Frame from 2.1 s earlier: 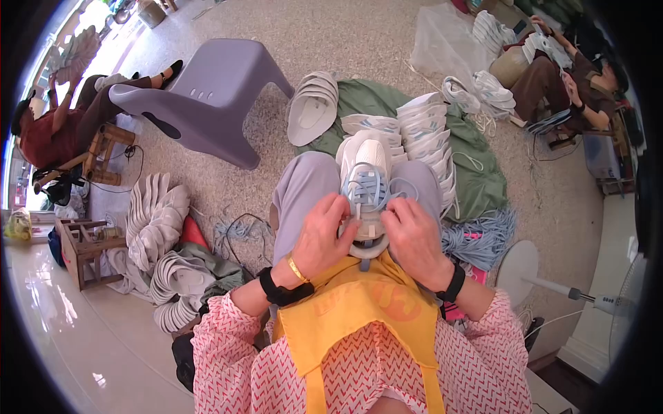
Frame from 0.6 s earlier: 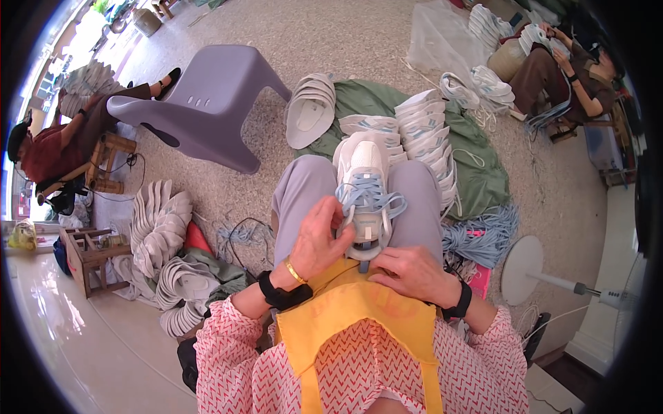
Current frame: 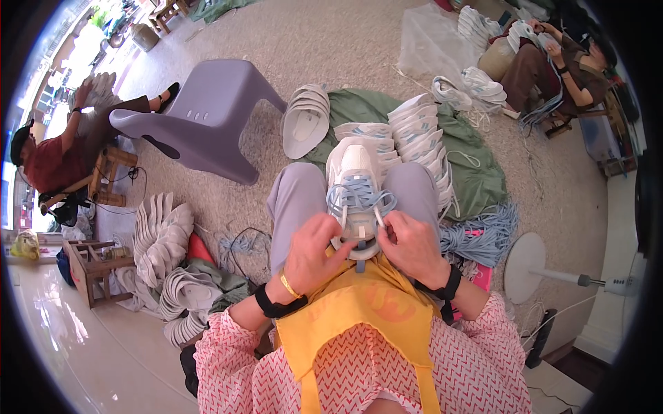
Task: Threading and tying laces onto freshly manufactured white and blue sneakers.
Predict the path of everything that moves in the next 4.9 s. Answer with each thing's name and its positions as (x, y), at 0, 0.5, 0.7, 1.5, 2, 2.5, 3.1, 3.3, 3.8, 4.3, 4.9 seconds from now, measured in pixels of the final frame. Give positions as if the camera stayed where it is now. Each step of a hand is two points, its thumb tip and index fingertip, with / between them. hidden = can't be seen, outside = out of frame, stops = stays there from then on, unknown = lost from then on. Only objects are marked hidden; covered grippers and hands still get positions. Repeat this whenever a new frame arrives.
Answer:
stack of laced white and blue sneaker uppers: (355, 197) (345, 197) (320, 193) (352, 198) (339, 153) (360, 85) (361, 100) (357, 113) (359, 122) stops
stack of unlaced white and blue sneaker uppers: (306, 120) (306, 120) (306, 120) (306, 120) (306, 120) (306, 120) (306, 120) (306, 120) (309, 98) (308, 98) (310, 83)
left hand: (346, 238)/(333, 228) (336, 254)/(333, 241) (314, 250)/(306, 238) (336, 233)/(327, 213) (320, 210)/(308, 186) (322, 134)/(321, 112) (303, 148)/(299, 145) (307, 146)/(303, 144) (312, 115)/(311, 130) (308, 110)/(307, 112) (302, 114)/(303, 111)
right hand: (382, 230)/(391, 228) (380, 216)/(383, 209) (368, 252)/(365, 239) (408, 209)/(406, 201) (368, 159)/(348, 150) (375, 91)/(371, 83) (377, 123)/(371, 110) (370, 128)/(367, 123) (365, 131)/(370, 134) (326, 108)/(331, 99) (324, 93)/(330, 87)

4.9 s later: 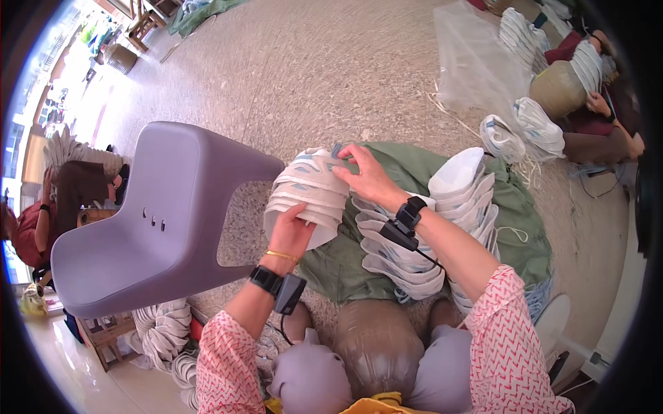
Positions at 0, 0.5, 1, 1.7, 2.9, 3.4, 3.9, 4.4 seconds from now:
stack of unlaced white and blue sneaker uppers: (309, 195) (330, 349) outside outside outside outside outside outside
left hand: (303, 203)/(304, 187) (297, 309)/(302, 249) outside/(396, 380) outside/(346, 399) outside outside outside outside
right hand: (334, 170)/(343, 154) (397, 286)/(392, 237) outside outside outside outside outside outside

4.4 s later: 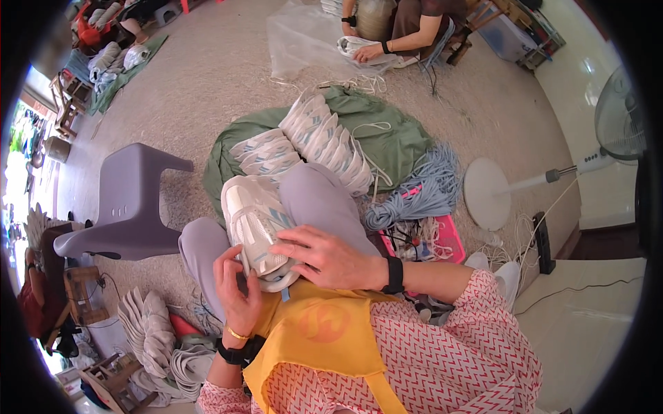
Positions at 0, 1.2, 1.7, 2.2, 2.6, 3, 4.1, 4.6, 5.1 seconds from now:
stack of unlaced white and blue sneaker uppers: (259, 230) (270, 222) (270, 224) (268, 225) (274, 235) stops
light blue shoelace: hidden hidden (375, 220) (373, 213) (293, 171) (198, 171) (280, 198) (311, 177) (319, 182)
left hand: (249, 273)/(242, 270) (245, 274)/(240, 266) (245, 273)/(240, 269) (245, 272)/(239, 269) (239, 265)/(230, 257) (176, 208)/(189, 186) (198, 238)/(205, 259) (194, 242)/(199, 264) (149, 239)/(161, 264)
right hand: (296, 265)/(277, 247) (383, 225)/(385, 223) (375, 230)/(375, 227) (376, 217)/(378, 217) (302, 179)/(306, 177) (212, 187)/(223, 189) (340, 162)/(347, 168) (387, 133)/(387, 139) (425, 144)/(424, 147)

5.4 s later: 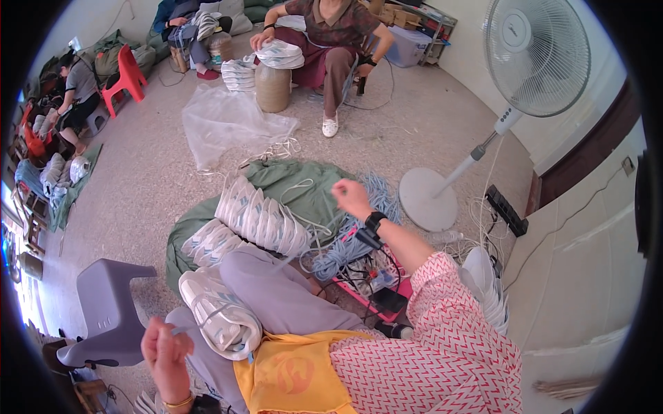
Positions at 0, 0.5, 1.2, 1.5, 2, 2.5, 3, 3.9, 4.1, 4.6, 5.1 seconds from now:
light blue shoelace: (259, 279) (228, 321) (234, 322) (238, 295) (254, 278) (257, 278) (252, 285) (237, 262) (245, 235) (216, 297) (213, 300)
left hand: (159, 326)/(169, 341) (227, 323)/(226, 336) (234, 323)/(230, 332) (224, 324)/(219, 330) (211, 325)/(200, 327) (216, 327)/(205, 327) (226, 331)/(212, 329) (224, 326)/(211, 329) (224, 324)/(209, 325) (209, 310)/(200, 316) (209, 310)/(201, 314)
right hand: (336, 189)/(335, 189) (230, 318)/(230, 319) (242, 326)/(234, 322) (241, 301)/(242, 299) (237, 324)/(237, 317) (249, 327)/(237, 324) (249, 326)/(241, 326) (248, 268)/(254, 270) (258, 218)/(261, 218) (220, 296)/(222, 293) (219, 297)/(223, 293)

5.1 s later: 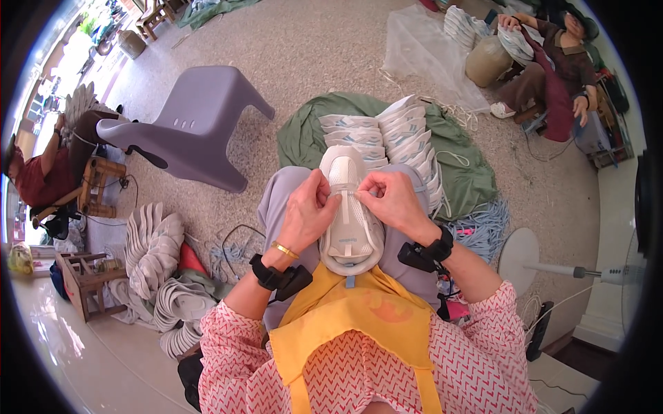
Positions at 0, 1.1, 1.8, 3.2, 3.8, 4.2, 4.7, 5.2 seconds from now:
light blue shoelace: (350, 191) (347, 193) (349, 193) (348, 191) (348, 192) (347, 190) (331, 196) (337, 190)
left hand: (338, 196)/(324, 193) (337, 192)/(327, 191) (338, 193)/(327, 192) (338, 194)/(328, 192) (339, 193)/(330, 192) (339, 194)/(334, 189) (322, 193)/(317, 191) (323, 197)/(319, 194)
right hand: (359, 194)/(364, 193) (359, 193)/(362, 194) (360, 194)/(363, 199) (361, 194)/(365, 198) (361, 195)/(365, 194) (357, 194)/(360, 190) (341, 199)/(340, 192) (352, 192)/(348, 185)

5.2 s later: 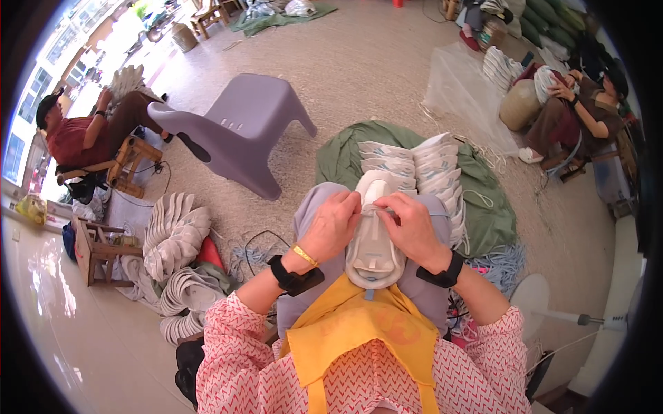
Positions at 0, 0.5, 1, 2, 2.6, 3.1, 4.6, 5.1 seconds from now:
light blue shoelace: (370, 210) (380, 215) (379, 215) (363, 214) (366, 210) (375, 209) (353, 215) (364, 213)
left hand: (356, 214)/(354, 211) (357, 212)/(361, 210) (356, 214)/(362, 208) (184, 194)/(183, 193) (167, 185)/(162, 178) unknown
right hand: (383, 213)/(381, 206) (404, 221)/(400, 213) (405, 226)/(403, 219) (472, 237)/(469, 233) (524, 202)/(520, 192) (531, 212)/(529, 202) (547, 281)/(542, 286) (570, 273)/(564, 275)

